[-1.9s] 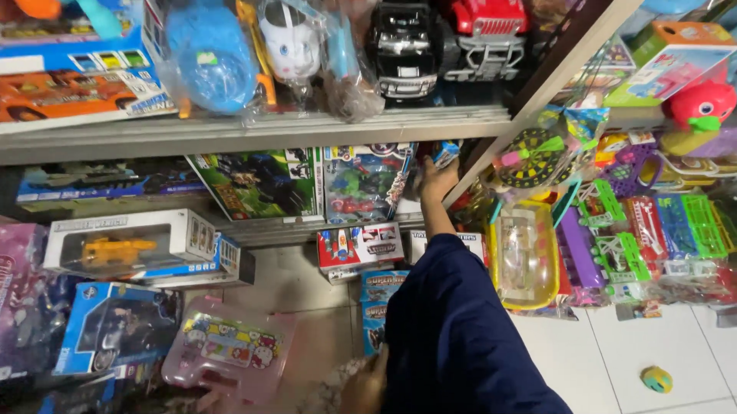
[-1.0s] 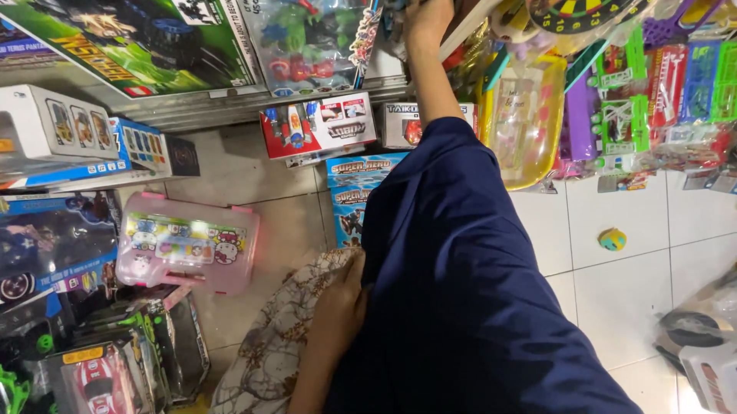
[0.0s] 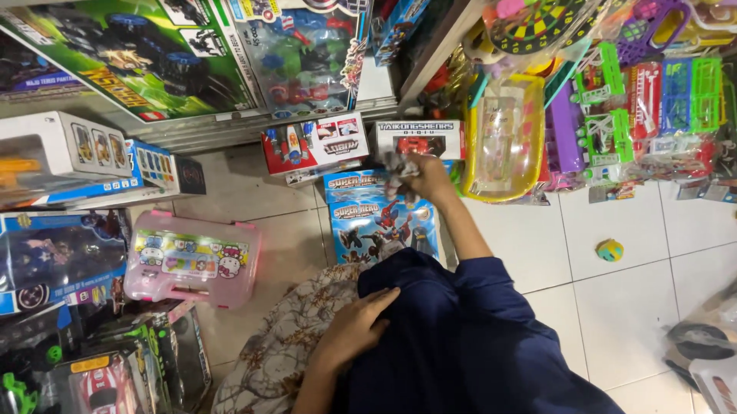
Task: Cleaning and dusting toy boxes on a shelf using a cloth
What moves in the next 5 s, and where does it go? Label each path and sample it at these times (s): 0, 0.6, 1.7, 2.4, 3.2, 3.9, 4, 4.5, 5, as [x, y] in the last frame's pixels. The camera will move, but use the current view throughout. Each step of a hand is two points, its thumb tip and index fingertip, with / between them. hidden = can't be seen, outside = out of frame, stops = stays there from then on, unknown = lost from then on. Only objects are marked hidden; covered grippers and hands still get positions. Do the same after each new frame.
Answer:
blue Super Hero action figure box: [380, 229] [375, 219] [372, 207] [284, 213] [340, 248] [393, 255] [401, 254] [267, 222] [291, 210]
checkered dusting cloth: [401, 176] [376, 177] outside [349, 233] [545, 9] outside outside [445, 293] [618, 71]
left hand: [381, 328]/[396, 290] [366, 292]/[360, 260] [315, 284]/[305, 241] [271, 318]/[217, 254] [290, 343]/[253, 280] [322, 328]/[290, 278] [328, 327]/[294, 276] [250, 304]/[208, 266] [222, 277]/[216, 232]
right hand: [404, 182]/[400, 158] [381, 187]/[373, 175] outside [447, 245]/[444, 169] unknown

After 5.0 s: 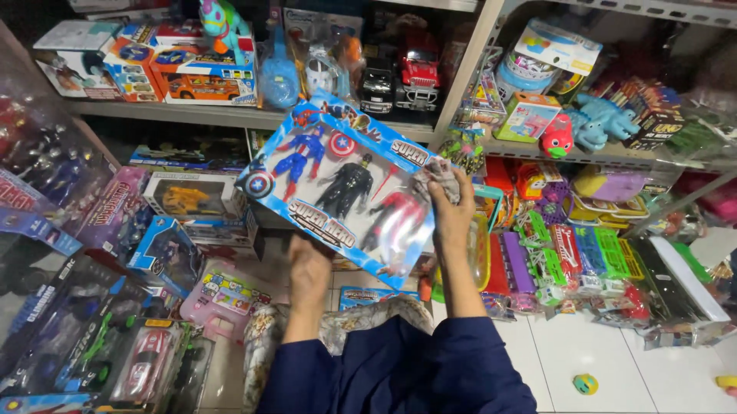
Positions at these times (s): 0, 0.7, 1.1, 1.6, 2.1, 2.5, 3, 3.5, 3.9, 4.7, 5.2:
blue Super Hero action figure box: [343, 190] [358, 214] [336, 195] [322, 195] [330, 199] [321, 179] [332, 207] [336, 213] [318, 212] [366, 209] [357, 235]
checkered dusting cloth: [440, 178] [425, 146] [329, 219] [359, 210] [428, 167] [345, 262] [415, 155] [418, 137] [419, 178] [283, 222] [417, 144]
left hand: [300, 243]/[300, 232] [306, 244]/[296, 234] [276, 235]/[280, 231] [275, 241]/[281, 236] [296, 261]/[299, 244] [286, 241]/[292, 227] [308, 270]/[299, 250] [289, 275]/[284, 265] [277, 273]/[273, 263] [330, 273]/[316, 252] [325, 276]/[319, 267]
right hand: [426, 184]/[448, 169] [388, 165]/[395, 147] [324, 262]/[332, 250] [343, 249]/[336, 225] [429, 177]/[437, 164] [333, 283]/[356, 244] [405, 159]/[416, 153] [420, 139]/[406, 146] [423, 169]/[420, 182] [281, 231]/[306, 220] [409, 152]/[418, 133]

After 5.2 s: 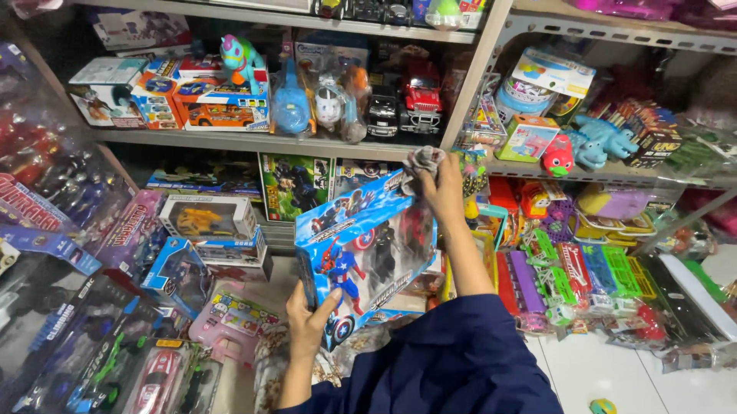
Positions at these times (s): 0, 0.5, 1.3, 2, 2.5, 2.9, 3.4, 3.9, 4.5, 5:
blue Super Hero action figure box: [366, 253] [374, 268] [364, 234] [328, 201] [348, 226] [340, 233] [313, 208] [314, 220] [347, 259] [351, 257]
checkered dusting cloth: [421, 167] [372, 190] [370, 225] [404, 225] [410, 200] [408, 173] [365, 251] [400, 157] [401, 179] [379, 151]
left hand: [337, 294]/[330, 286] [327, 299]/[323, 283] [346, 280]/[331, 268] [325, 251]/[301, 244] [219, 247]/[268, 217] [298, 249]/[298, 246] [288, 232]/[289, 235] [292, 241]/[279, 247] [314, 273]/[300, 252] [327, 264]/[308, 245]
right hand: [414, 174]/[422, 156] [377, 225]/[382, 205] [354, 190]/[365, 173] [389, 237]/[393, 230] [398, 209]/[407, 190] [408, 181]/[405, 182] [362, 260]/[356, 253] [421, 153]/[410, 153] [403, 171]/[395, 171] [348, 185]/[347, 153]

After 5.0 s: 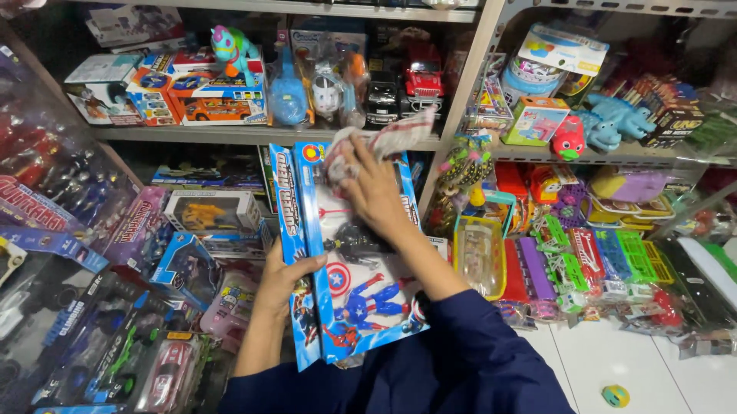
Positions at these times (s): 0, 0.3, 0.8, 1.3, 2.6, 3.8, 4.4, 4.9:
blue Super Hero action figure box: [349, 253] [320, 229] [363, 261] [340, 250] [319, 219] [352, 213] [343, 243] [341, 262]
checkered dusting cloth: [374, 144] [337, 253] [386, 166] [403, 170] [367, 244] [305, 167] [332, 141] [373, 130]
left hand: [324, 261]/[305, 241] [288, 249]/[276, 229] [336, 277]/[321, 250] [322, 276]/[305, 226] [252, 221]/[273, 216] [302, 205]/[316, 207] [316, 256]/[328, 259] [302, 275]/[318, 268]
right hand: [343, 180]/[341, 147] [330, 308]/[315, 270] [359, 185]/[365, 150] [406, 156]/[404, 167] [369, 309]/[348, 256] [304, 214]/[296, 174] [331, 165]/[331, 133] [372, 144]/[375, 130]

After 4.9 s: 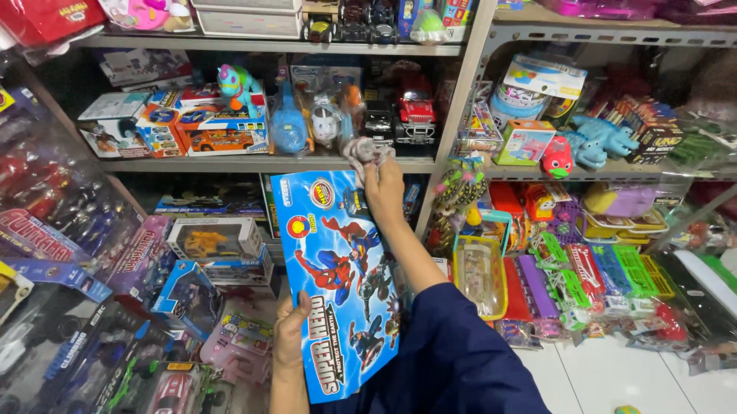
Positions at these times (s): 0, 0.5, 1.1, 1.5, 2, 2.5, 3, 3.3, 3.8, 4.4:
blue Super Hero action figure box: [340, 282] [315, 265] [285, 253] [261, 245] [262, 244] [277, 249] [315, 207] [330, 209] [359, 224] [366, 227]
checkered dusting cloth: [367, 154] [354, 174] [311, 235] [361, 229] [368, 247] [390, 251] [408, 251] [416, 253] [332, 237] [343, 208]
left hand: [302, 296]/[317, 288] [283, 293]/[299, 278] [256, 297]/[274, 273] [237, 296]/[256, 264] [232, 305]/[250, 271] [231, 301]/[248, 271] [306, 314]/[277, 281] [317, 303]/[283, 267] [341, 319]/[329, 293] [350, 315]/[335, 280]
right hand: [367, 168]/[369, 154] [347, 192]/[354, 170] [310, 264]/[304, 224] [356, 246]/[361, 231] [369, 263]/[375, 240] [388, 266]/[387, 256] [406, 258]/[403, 261] [408, 266]/[413, 246] [318, 261]/[307, 221] [321, 235]/[332, 188]

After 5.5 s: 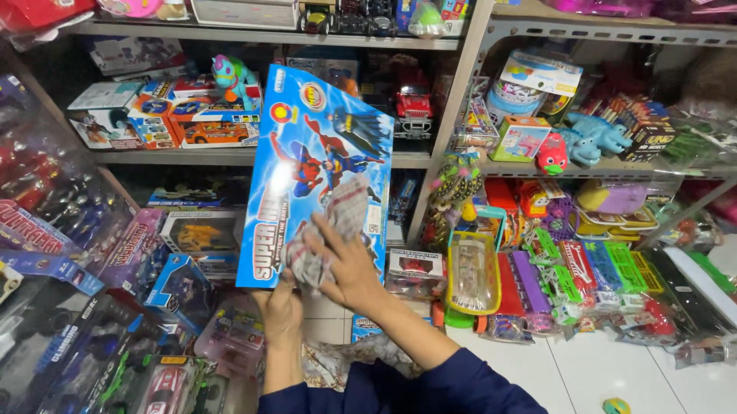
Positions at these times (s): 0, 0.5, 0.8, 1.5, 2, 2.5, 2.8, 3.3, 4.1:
blue Super Hero action figure box: [319, 184] [321, 202] [302, 202] [314, 215] [298, 196] [294, 211] [264, 210] [291, 209] [259, 211]
checkered dusting cloth: [326, 232] [381, 128] [365, 202] [402, 165] [353, 238] [315, 272] [346, 262] [306, 276] [317, 243]
left hand: [293, 272]/[273, 244] [293, 301]/[265, 266] [271, 298]/[248, 267] [267, 305]/[238, 271] [258, 281]/[242, 261] [270, 285]/[258, 267] [244, 290]/[227, 266] [259, 289]/[260, 269] [230, 300]/[223, 271]
right hand: [313, 272]/[307, 228] [375, 157]/[375, 122] [353, 222]/[357, 187] [408, 183]/[409, 159] [329, 272]/[328, 238] [318, 302]/[291, 270] [345, 296]/[323, 258] [307, 306]/[283, 274] [312, 279]/[296, 233]

